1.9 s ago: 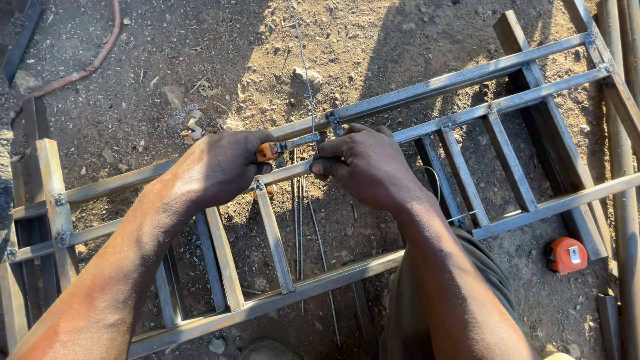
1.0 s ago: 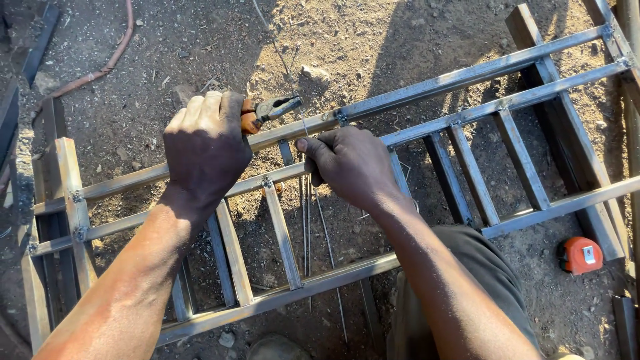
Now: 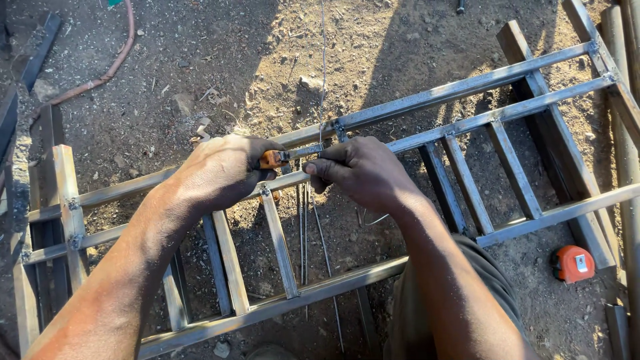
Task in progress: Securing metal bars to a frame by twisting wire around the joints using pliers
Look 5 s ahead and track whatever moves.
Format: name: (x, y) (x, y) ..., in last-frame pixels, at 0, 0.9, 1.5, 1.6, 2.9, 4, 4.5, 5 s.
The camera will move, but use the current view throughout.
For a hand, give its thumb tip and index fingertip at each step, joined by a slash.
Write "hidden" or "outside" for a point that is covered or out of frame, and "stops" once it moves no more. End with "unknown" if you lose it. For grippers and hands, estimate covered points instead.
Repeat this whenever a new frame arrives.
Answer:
orange-handled pliers: (283, 156) (290, 161) (272, 130) (271, 130) (290, 145) (268, 124) (258, 130) (261, 115)
long thin metal wire: (321, 140) (330, 145) (311, 130) (310, 129) (322, 128) (325, 136) (311, 154) (315, 148)
left hand: (276, 171)/(276, 160) (287, 178)/(285, 166) (269, 134)/(261, 136) (265, 132)/(258, 135) (269, 157)/(268, 153) (258, 125)/(253, 130) (261, 132)/(257, 132) (257, 114)/(249, 123)
right hand: (307, 166)/(318, 190) (321, 172)/(333, 182) (308, 138)/(320, 169) (306, 138)/(317, 171) (316, 150)/(328, 172) (330, 161)/(306, 134) (338, 172)/(304, 151) (334, 153)/(306, 134)

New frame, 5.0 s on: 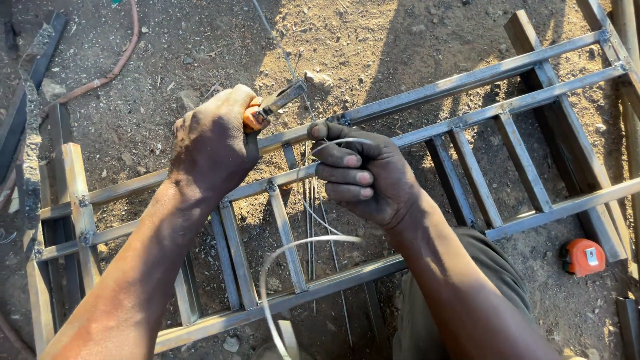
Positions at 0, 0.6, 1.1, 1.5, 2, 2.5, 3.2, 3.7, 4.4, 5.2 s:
orange-handled pliers: (265, 110) (261, 117) (260, 107) (272, 105) (263, 129) (273, 128) (281, 138) (277, 131) (276, 139) (192, 87)
long thin metal wire: (320, 142) (313, 147) (315, 130) (319, 121) (402, 88) (328, 119) (324, 132) (323, 119) (315, 131) (325, 145)
left hand: (261, 109)/(253, 118) (276, 131)/(265, 126) (251, 98)/(248, 105) (267, 103)/(268, 101) (259, 136)/(256, 140) (272, 151)/(271, 160) (280, 165)/(269, 173) (286, 141)/(269, 146) (273, 143)/(267, 140) (213, 105)/(205, 108)
right hand: (339, 146)/(311, 127) (324, 172)/(333, 176) (328, 154)/(338, 154) (326, 161)/(335, 151) (378, 126)/(374, 100) (324, 149)/(311, 138) (320, 153)/(310, 146) (326, 134)/(313, 128) (317, 135)/(305, 140) (328, 159)/(326, 165)

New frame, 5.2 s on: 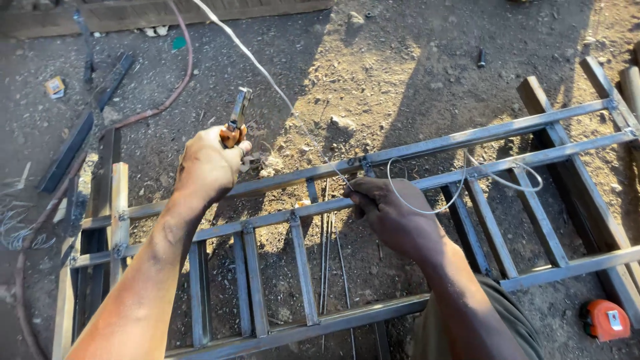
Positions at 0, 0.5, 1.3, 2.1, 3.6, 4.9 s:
orange-handled pliers: (235, 124) (218, 120) (204, 125) (314, 180) (313, 170) (299, 162)
long thin metal wire: (348, 184) (340, 191) (333, 196) (352, 167) (352, 163) (332, 171)
left hand: (250, 140)/(242, 142) (232, 138)/(227, 136) (192, 132)/(177, 136) (294, 194)/(304, 186) (320, 186)/(313, 177) (298, 173)/(292, 174)
right hand: (350, 197)/(347, 202) (347, 202)/(345, 206) (339, 205)/(338, 206) (353, 176)/(342, 169) (350, 171)/(341, 180) (337, 189)/(324, 176)

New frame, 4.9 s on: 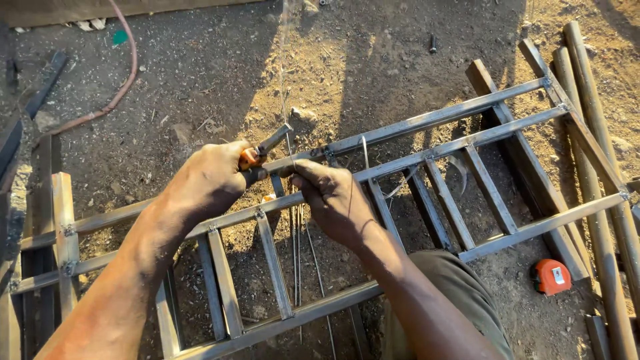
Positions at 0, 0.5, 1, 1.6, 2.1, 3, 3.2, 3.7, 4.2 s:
orange-handled pliers: (258, 153) (271, 157) (274, 151) (276, 156) (278, 169) (266, 153) (271, 159) (273, 153) (274, 151)
long thin metal wire: (291, 160) (305, 157) (313, 149) (310, 155) (311, 158) (305, 152) (312, 151) stops
left hand: (258, 165)/(251, 166) (273, 183)/(269, 180) (269, 169)/(266, 155) (263, 158)/(260, 150) (276, 184)/(274, 169) (269, 183)/(264, 187) (271, 186)/(266, 190) (280, 175)/(275, 176) (265, 161)/(260, 155)
right hand: (298, 177)/(284, 165) (305, 163)/(288, 156) (313, 159)/(297, 151) (311, 166)/(294, 165) (307, 165)/(294, 167) (308, 159)/(293, 162) (313, 156)/(298, 161) (323, 148)/(305, 152) (322, 158)/(308, 162)

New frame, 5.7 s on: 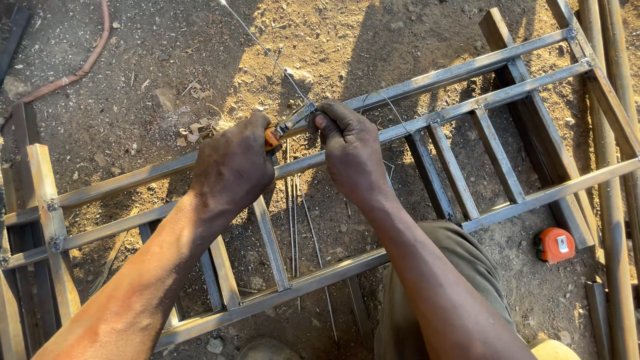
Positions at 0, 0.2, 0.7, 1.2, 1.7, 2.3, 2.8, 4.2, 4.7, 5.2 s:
orange-handled pliers: (279, 131) (281, 134) (285, 141) (243, 115) (262, 125) (267, 126) (271, 129) (270, 139) hidden hidden
long thin metal wire: (313, 110) (314, 111) (315, 118) (299, 110) (306, 110) (310, 107) (309, 114) (305, 119) hidden hidden
left hand: (267, 146)/(267, 134) (262, 149)/(265, 135) (266, 156)/(260, 149) (255, 140)/(235, 147) (273, 153)/(260, 154) (268, 150)/(259, 145) (256, 143)/(248, 137) (259, 164)/(262, 150) unknown
right hand: (321, 114)/(308, 127) (320, 119)/(309, 128) (319, 130)/(308, 134) (309, 125)/(292, 113) (312, 120)/(298, 115) (314, 119)/(300, 117) (319, 129)/(306, 128) (308, 132)/(297, 127) (287, 135)/(279, 109) (303, 173)/(286, 111)

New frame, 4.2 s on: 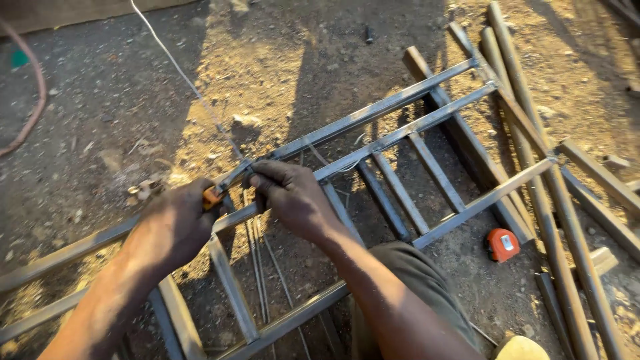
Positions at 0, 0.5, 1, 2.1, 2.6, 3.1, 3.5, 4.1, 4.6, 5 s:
orange-handled pliers: (220, 189) hidden hidden (215, 187) (216, 184) (228, 189) (234, 188) (181, 161) (202, 166) (203, 171)
long thin metal wire: (249, 168) hidden hidden (249, 160) (248, 159) (252, 167) (256, 171) (231, 156) (240, 153) (241, 154)
right hand: (253, 179)/(242, 176) (233, 185)/(222, 162) (254, 219)/(232, 161) (256, 169)/(249, 158) (255, 170)/(239, 165) (264, 177)/(250, 172) (271, 183)/(255, 177) (250, 173)/(229, 158) (242, 164)/(227, 151) (245, 161)/(232, 153)

